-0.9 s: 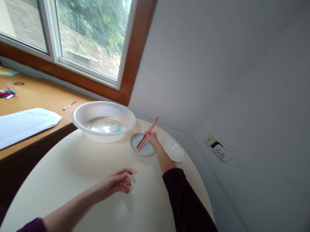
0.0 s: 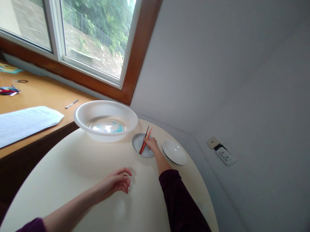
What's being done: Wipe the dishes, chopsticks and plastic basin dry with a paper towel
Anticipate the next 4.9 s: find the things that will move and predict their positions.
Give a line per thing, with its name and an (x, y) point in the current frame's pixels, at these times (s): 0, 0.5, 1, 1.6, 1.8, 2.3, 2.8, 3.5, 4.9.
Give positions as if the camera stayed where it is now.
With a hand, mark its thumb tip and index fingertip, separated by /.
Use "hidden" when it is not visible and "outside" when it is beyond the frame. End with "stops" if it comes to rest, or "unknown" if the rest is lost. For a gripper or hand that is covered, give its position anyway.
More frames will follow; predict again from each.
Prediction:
bunch of red and dark chopsticks: (145, 140) (152, 146) stops
white paper towel: hidden hidden (194, 214) (192, 102) (119, 103) hidden hidden hidden (118, 132)
left hand: (131, 178)/(130, 176) (129, 176)/(124, 178) (121, 172)/(113, 177) (116, 174)/(105, 180) (114, 173)/(106, 179) (116, 176)/(107, 182) (117, 183)/(123, 163) (113, 192)/(122, 175) (86, 131)/(85, 126)
right hand: (144, 138)/(146, 141) (160, 156)/(162, 164) (191, 219)/(187, 209) (177, 114)/(177, 106) (118, 118)/(118, 106) (141, 168)/(139, 170) (176, 195)/(176, 178) (161, 205)/(160, 186) (188, 208)/(180, 197)

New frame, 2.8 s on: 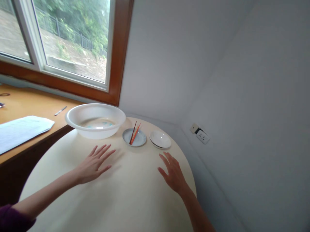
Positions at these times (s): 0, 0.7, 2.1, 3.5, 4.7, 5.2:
white paper towel: hidden hidden (108, 127) (133, 153) (139, 153) (122, 150)
translucent white plastic basin: (96, 121) (96, 121) (94, 119) (140, 185) (138, 184) (140, 181)
left hand: (111, 165)/(115, 151) (109, 176)/(116, 162) (79, 128)/(78, 126) (103, 185)/(117, 175) (104, 190)/(117, 177) (109, 185)/(118, 177)
right hand: (159, 167)/(159, 156) (150, 179)/(150, 167) (165, 170)/(160, 166) (134, 148)/(130, 152) (137, 150)/(139, 154) (115, 173)/(117, 153)

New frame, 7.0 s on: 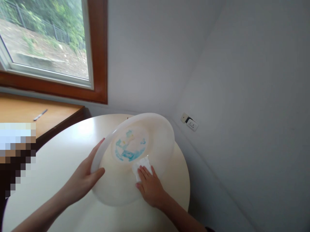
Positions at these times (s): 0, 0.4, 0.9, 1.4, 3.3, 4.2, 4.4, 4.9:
white paper towel: (142, 168) (129, 171) (144, 162) (141, 171) (159, 139) (145, 130) (123, 139) (100, 167)
translucent white plastic basin: (132, 157) (134, 154) (133, 154) (136, 156) (144, 178) (146, 185) (145, 188) (145, 184)
left hand: (106, 163)/(105, 142) (113, 180)/(108, 164) (109, 172)/(99, 145) (106, 169)/(101, 152) (107, 177)/(108, 166) (108, 184)/(109, 171) (110, 182)/(109, 172) (100, 165)/(103, 162)
right hand: (137, 183)/(137, 170) (124, 184)/(121, 173) (139, 176)/(140, 166) (131, 183)/(133, 170) (163, 149)/(155, 138) (142, 144)/(139, 131) (125, 154)/(118, 140) (106, 185)/(94, 169)

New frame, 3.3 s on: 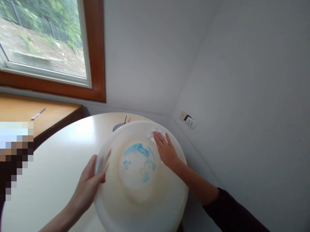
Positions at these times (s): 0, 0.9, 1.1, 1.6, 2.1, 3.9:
white paper towel: (156, 137) (142, 128) (120, 137) (97, 165) (97, 187) (126, 181)
translucent white plastic basin: (140, 175) (143, 182) (142, 184) (142, 180) (142, 183) (74, 185)
left hand: (103, 174)/(105, 164) (104, 181)/(106, 169) (106, 180)/(106, 170) (97, 162)/(99, 159) (101, 165)/(103, 162) (40, 162)/(42, 155)
right hand: (161, 146)/(153, 136) (139, 142)/(137, 129) (122, 152)/(115, 138) (103, 182)/(91, 166) (100, 189)/(101, 181) (130, 189)/(127, 190)

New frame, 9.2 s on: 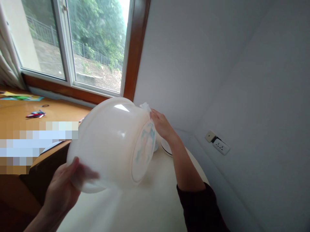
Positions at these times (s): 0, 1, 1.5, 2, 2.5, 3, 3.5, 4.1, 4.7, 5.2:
white paper towel: (146, 108) (117, 151) (148, 126) (127, 156) (139, 146) (116, 142) (143, 144) (124, 148) (129, 178) (128, 179)
translucent white plastic basin: (112, 145) (112, 147) (113, 151) (108, 148) (107, 151) (106, 152) (99, 148) (91, 139) (111, 118) (111, 122)
left hand: (80, 161)/(85, 167) (82, 156)/(89, 148) (81, 161)/(85, 154) (74, 159)/(79, 153) (74, 162)/(79, 154) (73, 162)/(77, 156) (65, 161)/(69, 154) (65, 157)/(72, 168) (103, 133)/(99, 134) (115, 137)/(112, 136)
right hand: (149, 112)/(141, 110) (122, 162)/(122, 139) (145, 135)/(147, 123) (128, 166)/(130, 144) (137, 154)/(139, 139) (123, 152)/(118, 133) (145, 156)/(139, 141) (124, 152)/(122, 154) (130, 176)/(129, 173) unknown

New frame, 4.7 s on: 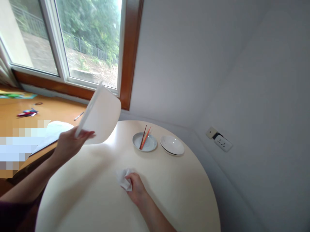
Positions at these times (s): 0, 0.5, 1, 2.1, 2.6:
translucent white plastic basin: (101, 116) (105, 120) (107, 122) (111, 122) (111, 122)
left hand: (93, 133)/(90, 134) (110, 135)/(108, 134) (112, 135)/(111, 134) (113, 135)/(116, 127) (117, 139)/(117, 140)

